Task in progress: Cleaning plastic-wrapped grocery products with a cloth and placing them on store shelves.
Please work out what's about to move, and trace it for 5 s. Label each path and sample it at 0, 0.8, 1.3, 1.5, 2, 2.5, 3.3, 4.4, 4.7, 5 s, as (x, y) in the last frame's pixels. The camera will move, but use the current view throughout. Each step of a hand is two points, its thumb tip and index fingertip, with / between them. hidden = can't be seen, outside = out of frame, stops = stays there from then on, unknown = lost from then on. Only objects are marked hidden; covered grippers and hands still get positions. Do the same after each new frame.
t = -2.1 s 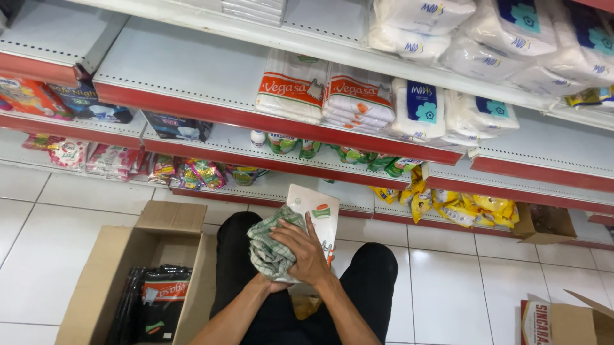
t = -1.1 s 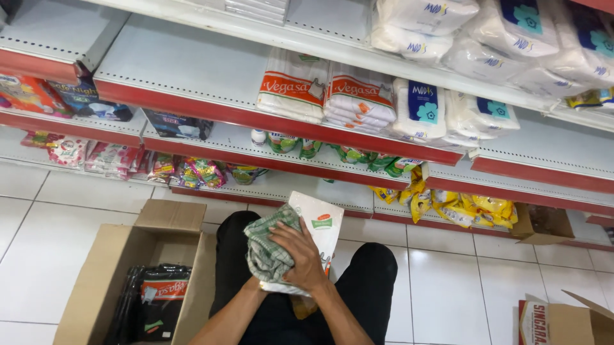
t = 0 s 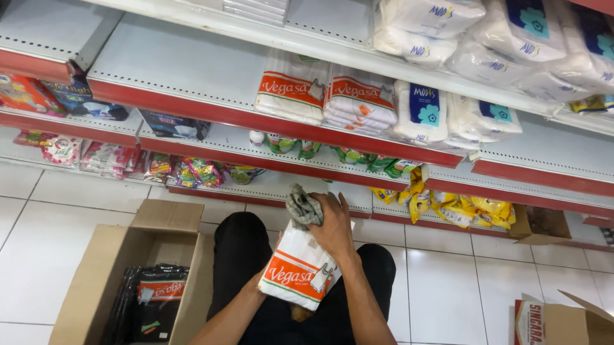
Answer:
white Vegasa plastic bag pack: (305, 261) (285, 231) (304, 252) (305, 244) (282, 235) (307, 219) (299, 249) (307, 273) (306, 265) (300, 257)
green checkered cloth: (304, 207) (295, 245) (312, 218) (288, 240) (273, 269) (352, 253) (359, 228) (283, 244) (270, 252) (254, 296)
left hand: (284, 230)/(308, 227) (268, 225)/(303, 225) (279, 232)/(307, 231) (281, 237)/(302, 234) (277, 238)/(293, 235) (267, 223)/(282, 205) (269, 224)/(298, 213) (281, 257)/(297, 249) (282, 249)/(301, 246) (258, 298)/(275, 288)
right hand: (306, 220)/(311, 195) (294, 264)/(295, 238) (296, 242)/(313, 210) (273, 264)/(285, 229) (273, 288)/(272, 257) (342, 260)/(340, 244) (349, 239)/(358, 229) (291, 267)/(284, 234) (277, 273)/(273, 242) (267, 317)/(253, 289)

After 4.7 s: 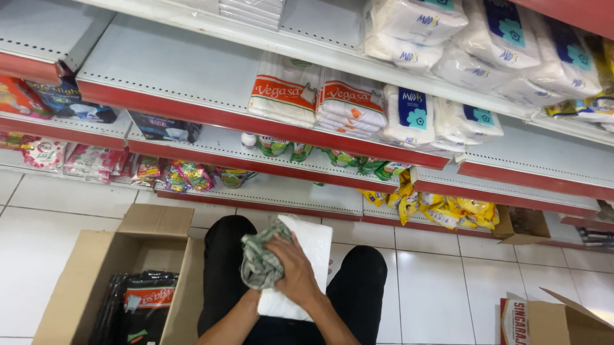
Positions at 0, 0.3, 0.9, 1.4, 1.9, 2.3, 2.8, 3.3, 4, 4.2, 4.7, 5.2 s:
white Vegasa plastic bag pack: (298, 268) (292, 260) (304, 261) (284, 243) (280, 244) (283, 240) (300, 258) (297, 254) (303, 262) (302, 260) (293, 244) (278, 239)
green checkered cloth: (263, 255) (248, 300) (257, 293) (287, 284) (280, 282) (304, 262) (328, 229) (322, 229) (320, 222) (316, 219) (275, 265) (320, 262)
left hand: (274, 252)/(293, 249) (251, 302)/(268, 292) (268, 281)/(281, 272) (277, 236)/(297, 236) (267, 229)/(300, 228) (266, 229)/(293, 228) (281, 234)/(302, 233) (283, 238)/(305, 237) (275, 237)/(303, 237) (281, 233)/(310, 233) (280, 233)/(310, 234) (267, 227)/(300, 225)
right hand: (270, 276)/(266, 245) (261, 321)/(247, 293) (268, 307)/(254, 286) (300, 296)/(284, 276) (287, 303)/(280, 270) (298, 274)/(307, 247) (326, 239)/(339, 215) (319, 243)/(335, 217) (315, 240)/(323, 210) (309, 236)/(321, 207) (273, 294)/(273, 252) (316, 280)/(324, 252)

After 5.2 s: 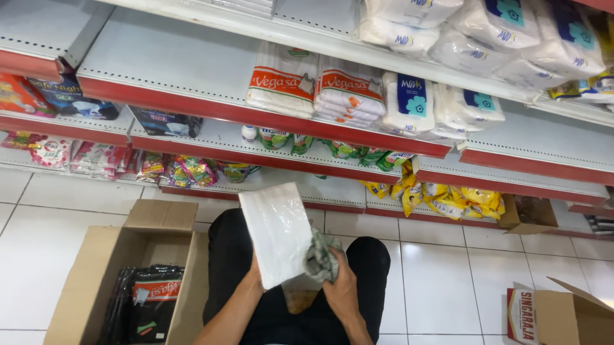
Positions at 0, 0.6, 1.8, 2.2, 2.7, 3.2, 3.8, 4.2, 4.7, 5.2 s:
white Vegasa plastic bag pack: (279, 235) (284, 236) (261, 159) (255, 88) (282, 81) (288, 79) (291, 78) (284, 78) stops
green checkered cloth: (321, 257) (329, 266) (326, 264) (323, 264) (322, 265) (318, 265) (316, 266) (315, 264) stops
left hand: (268, 223)/(300, 221) (282, 222)/(309, 214) (224, 162)/(224, 157) (219, 71)/(230, 72) (263, 71)/(251, 53) (265, 64)/(257, 50) (269, 59)/(261, 51) (250, 54)/(250, 49) (171, 262)/(167, 255) (183, 302)/(166, 299)
right hand: (318, 275)/(325, 247) (324, 266)/(326, 253) (335, 254)/(326, 250) (331, 253)/(323, 249) (329, 254)/(322, 252) (325, 255)/(319, 253) (325, 256)/(320, 254) (322, 254)/(318, 251) (317, 257)/(313, 253) (315, 252)/(313, 249)

